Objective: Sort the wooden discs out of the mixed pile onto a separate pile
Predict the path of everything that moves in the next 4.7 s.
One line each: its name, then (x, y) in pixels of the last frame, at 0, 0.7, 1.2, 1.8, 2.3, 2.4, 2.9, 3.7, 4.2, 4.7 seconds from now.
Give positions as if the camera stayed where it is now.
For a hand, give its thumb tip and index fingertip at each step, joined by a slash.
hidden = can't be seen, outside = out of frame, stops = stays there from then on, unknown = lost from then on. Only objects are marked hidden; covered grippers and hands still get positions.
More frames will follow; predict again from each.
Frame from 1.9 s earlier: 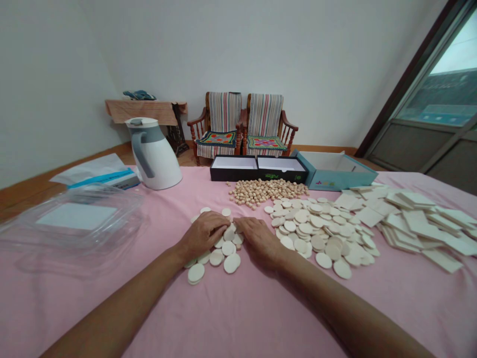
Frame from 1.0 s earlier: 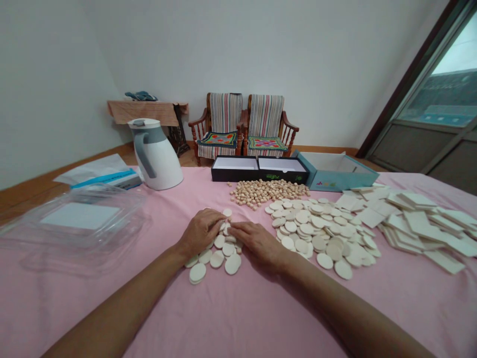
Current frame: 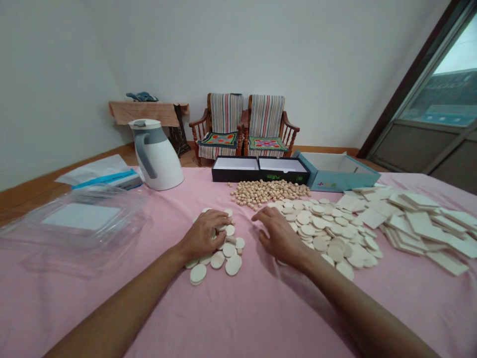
round wooden disc: (239, 243) (239, 243) (229, 243) (298, 214) hidden hidden hidden hidden hidden hidden
round wooden disc: hidden hidden hidden (220, 227) (263, 228) (279, 233) hidden hidden hidden hidden
left hand: (224, 232)/(235, 224) (226, 234)/(236, 226) (229, 234)/(234, 226) (228, 231)/(229, 229) (249, 219)/(252, 213) (244, 217)/(248, 213) (232, 219)/(233, 220) (232, 221)/(239, 224) (229, 213)/(230, 209) (259, 215)/(262, 208)
right hand: (266, 229)/(254, 222) (280, 222)/(275, 216) (236, 248)/(227, 244) (289, 207)/(288, 209) (298, 204)/(296, 203) (297, 205)/(295, 204) (297, 204)/(294, 204) (293, 206)/(290, 205) (302, 202)/(298, 201) (308, 201)/(304, 200)

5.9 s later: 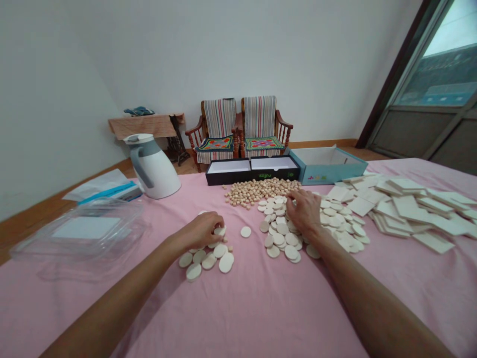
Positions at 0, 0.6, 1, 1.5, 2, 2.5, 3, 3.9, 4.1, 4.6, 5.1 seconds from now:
round wooden disc: (220, 231) (246, 231) (243, 244) stops
left hand: (219, 235)/(222, 230) (243, 236)/(249, 230) (217, 218)/(222, 216) (207, 220)/(210, 217) (208, 220)/(211, 217) (202, 218)/(207, 214) (203, 220)/(212, 216) (202, 223)/(211, 218) (208, 227)/(215, 223) (213, 228)/(219, 228) (212, 227)/(218, 227)
right hand: (290, 199)/(287, 198) (289, 199)/(287, 199) (275, 208)/(270, 206) (227, 245)/(224, 248) (244, 209)/(239, 208) (238, 232)/(231, 232) (222, 234)/(212, 223) (221, 222)/(216, 223) (246, 222)/(242, 222) (241, 239)/(234, 241) (244, 216)/(236, 215)

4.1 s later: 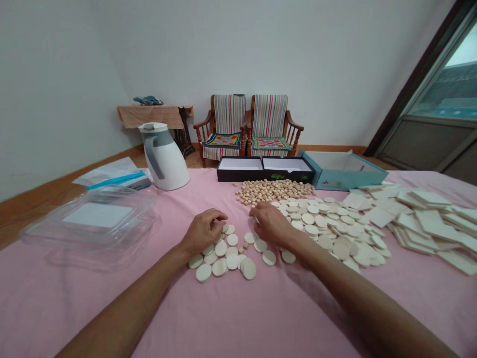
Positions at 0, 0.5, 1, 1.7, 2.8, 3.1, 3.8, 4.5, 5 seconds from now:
round wooden disc: (260, 245) (260, 245) (260, 245) (260, 245) (260, 245) (260, 245) (260, 245) (279, 232) hidden
round wooden disc: (250, 238) (250, 238) (250, 238) (250, 238) (250, 238) (250, 238) (282, 219) hidden hidden
right hand: (259, 222)/(254, 221) (256, 240)/(248, 241) (257, 216)/(248, 213) (245, 241)/(239, 241) (243, 212)/(240, 211) (256, 231)/(252, 229) (278, 222)/(272, 216) (282, 235)/(275, 235) (277, 266)/(267, 262)

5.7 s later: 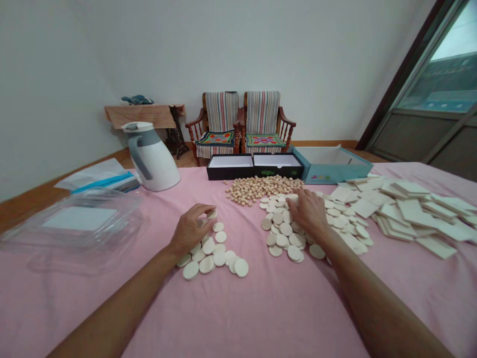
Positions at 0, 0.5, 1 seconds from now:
round wooden disc: (212, 213) (251, 215) (257, 227)
left hand: (214, 219)/(216, 210) (248, 218)/(252, 207) (222, 227)/(221, 224)
right hand: (290, 198)/(294, 193) (287, 202)/(289, 202) (287, 202)/(289, 202)

